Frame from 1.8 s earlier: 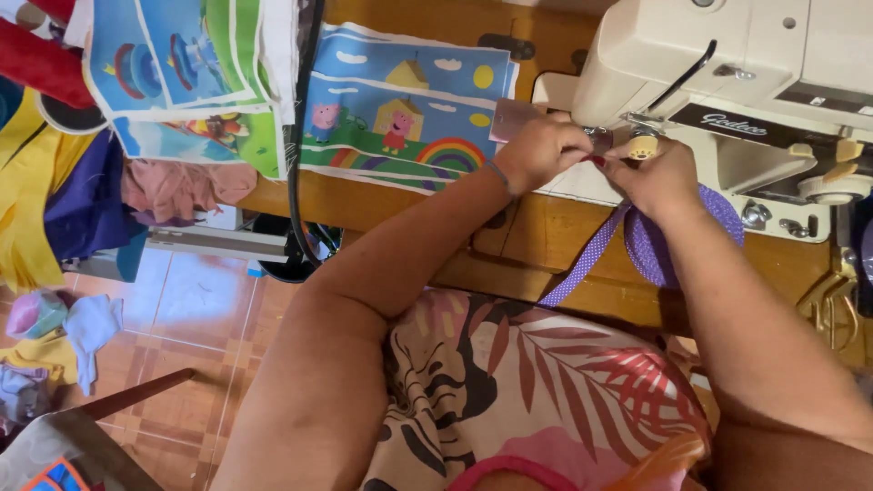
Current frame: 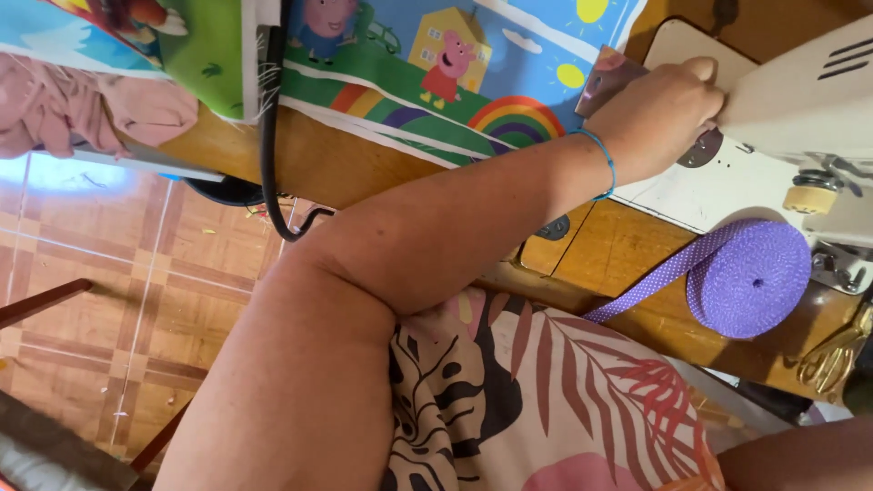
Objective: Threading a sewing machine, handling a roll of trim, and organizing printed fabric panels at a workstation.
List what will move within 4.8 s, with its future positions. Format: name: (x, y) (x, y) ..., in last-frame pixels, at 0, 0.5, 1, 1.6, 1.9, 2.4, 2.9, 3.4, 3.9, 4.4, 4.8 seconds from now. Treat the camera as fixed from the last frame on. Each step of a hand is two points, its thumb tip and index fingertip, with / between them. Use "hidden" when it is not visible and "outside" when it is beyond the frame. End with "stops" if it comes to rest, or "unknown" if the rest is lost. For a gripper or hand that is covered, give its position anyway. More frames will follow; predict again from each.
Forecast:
left hand: (700, 115)/(692, 131) (673, 114)/(696, 125) (676, 117)/(699, 127) (674, 119)/(698, 125) (688, 121)/(706, 123) (685, 116)/(705, 120) (688, 114)/(709, 121) (676, 112)/(706, 119) (688, 115)/(709, 122) stops

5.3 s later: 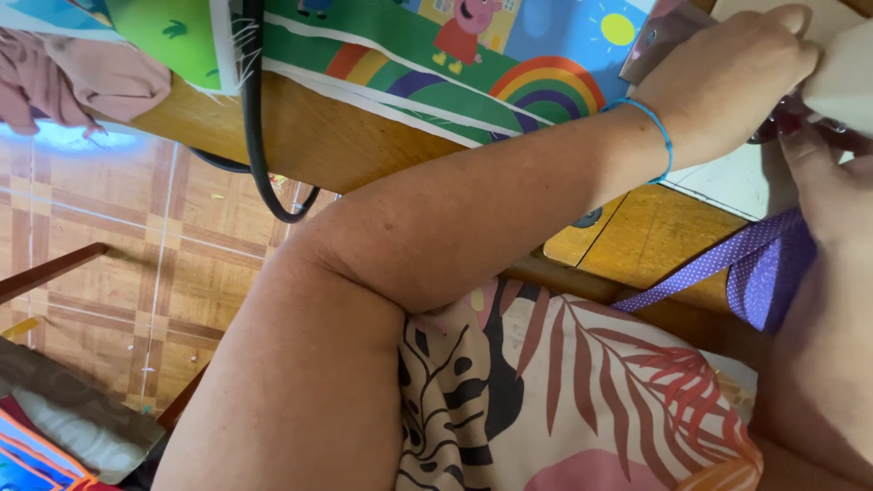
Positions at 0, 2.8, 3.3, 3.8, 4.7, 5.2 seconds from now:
left hand: (755, 87)/(772, 96) (758, 126)/(716, 134) (750, 138)/(724, 148) (732, 171)/(706, 176) (730, 176)/(710, 185) (750, 135)/(748, 145)

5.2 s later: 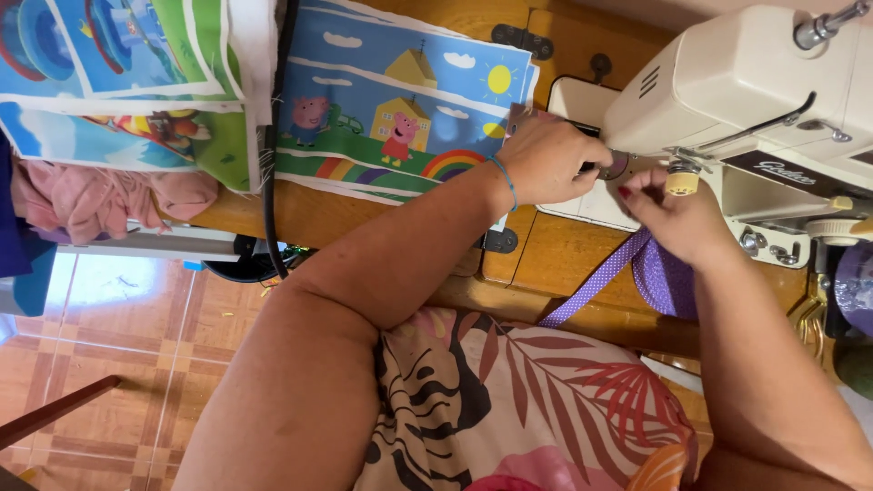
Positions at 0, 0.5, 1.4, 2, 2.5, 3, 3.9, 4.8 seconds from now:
left hand: (589, 166)/(594, 173) (581, 173)/(610, 159) (567, 142)/(567, 146) (570, 143)/(574, 144) (569, 144)/(570, 145) (571, 143)/(572, 147) (570, 143)/(571, 145) (574, 177)/(578, 142)
right hand: (629, 194)/(623, 203) (633, 247)/(630, 244) (661, 329)/(668, 329) (618, 217)/(647, 170) (621, 190)/(658, 195) (628, 179)/(660, 181) (624, 183)/(671, 164) (711, 326)/(744, 292)

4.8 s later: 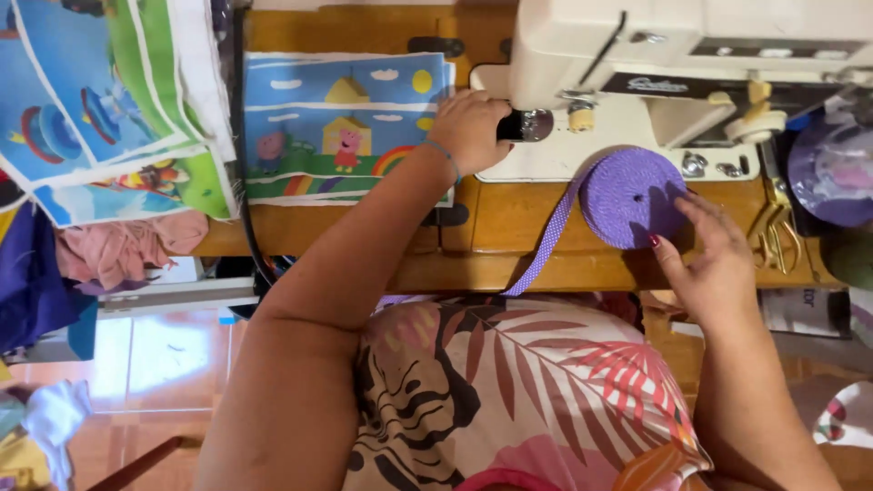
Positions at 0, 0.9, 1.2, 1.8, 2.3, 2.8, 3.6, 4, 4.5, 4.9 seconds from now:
purple polka-dot trim: (550, 239) (550, 239) (550, 239) (550, 239) (550, 239) (550, 239) (550, 239) (550, 239) (569, 239) (591, 244)
green mate cup with metal straw: (854, 256) (854, 256) (854, 256) (854, 256) (854, 256) (854, 256) (854, 256) outside (810, 336) (718, 458)
left hand: (509, 143)/(507, 114) (538, 175)/(522, 119) (518, 164)/(492, 124) (629, 210)/(634, 186) outside outside (536, 265)/(541, 263) (526, 286)/(532, 281) (573, 294)/(551, 265) (620, 225)/(622, 228)
right hand: (660, 241)/(678, 201) (689, 264)/(716, 224) (702, 261)/(725, 230) (837, 204)/(845, 182) outside outside outside outside (817, 405)/outside outside/(783, 432)

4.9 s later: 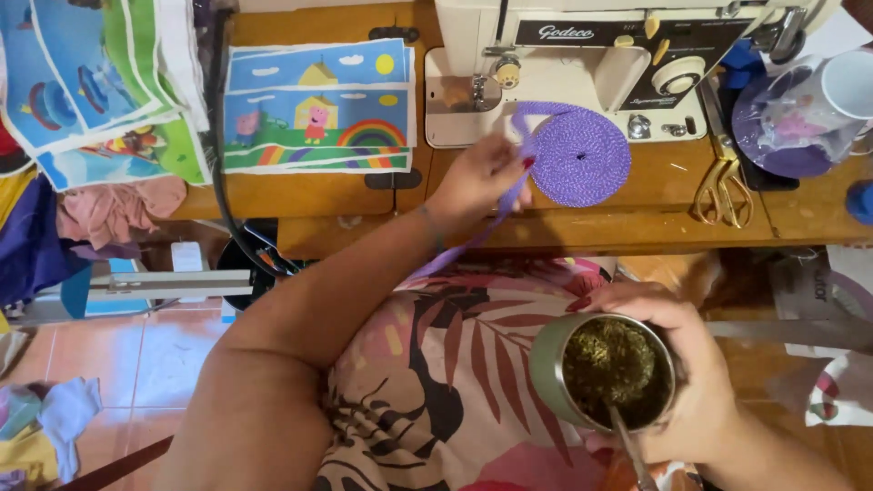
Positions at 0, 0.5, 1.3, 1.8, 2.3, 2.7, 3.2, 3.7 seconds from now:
purple polka-dot trim: (510, 195) (611, 260) (525, 304) (534, 299) (528, 303) (544, 300) (519, 298) (448, 215)
green mate cup with metal straw: (603, 370) (612, 406) (650, 408) (811, 252) (860, 213) (791, 230) hidden hidden
left hand: (524, 167)/(524, 169) (498, 254)/(497, 269) (345, 321)/(364, 300) (353, 310)/(371, 285) (409, 304)/(424, 288) (537, 301)/(541, 281) (339, 284)/(318, 302) (388, 163)/(371, 172)
right hand: (596, 445)/(623, 311) (597, 486)/(630, 342) (622, 485)/(683, 345) (773, 275)/(870, 240) (829, 198)/outside (535, 319)/(539, 275) (585, 310)/(575, 279) (488, 242)/(476, 219)

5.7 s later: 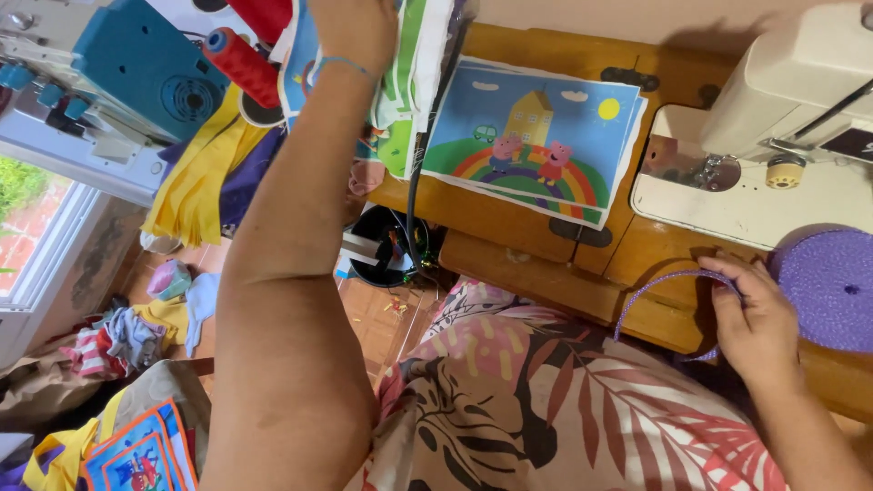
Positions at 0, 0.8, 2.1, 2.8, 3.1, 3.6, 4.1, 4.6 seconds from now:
purple polka-dot trim: (668, 276) (683, 273) (661, 366) (683, 380) (670, 267) (655, 265) (646, 317) (634, 389)
Peppa Pig fabric panel: (532, 143) (532, 143) (489, 310) (616, 325) (603, 261) (587, 247) (602, 287) (609, 318)
Peppa Pig fabric panel: hidden hidden (537, 139) (537, 139) (537, 139) (537, 139) (537, 172) (601, 193)
right hand: (725, 292)/(708, 264) (718, 289)/(703, 262) (700, 308)/(680, 322) (731, 326)/(728, 311) (720, 233)/(725, 230) (708, 239)/(702, 225) (700, 316)/(695, 309) (676, 393)/(682, 392)

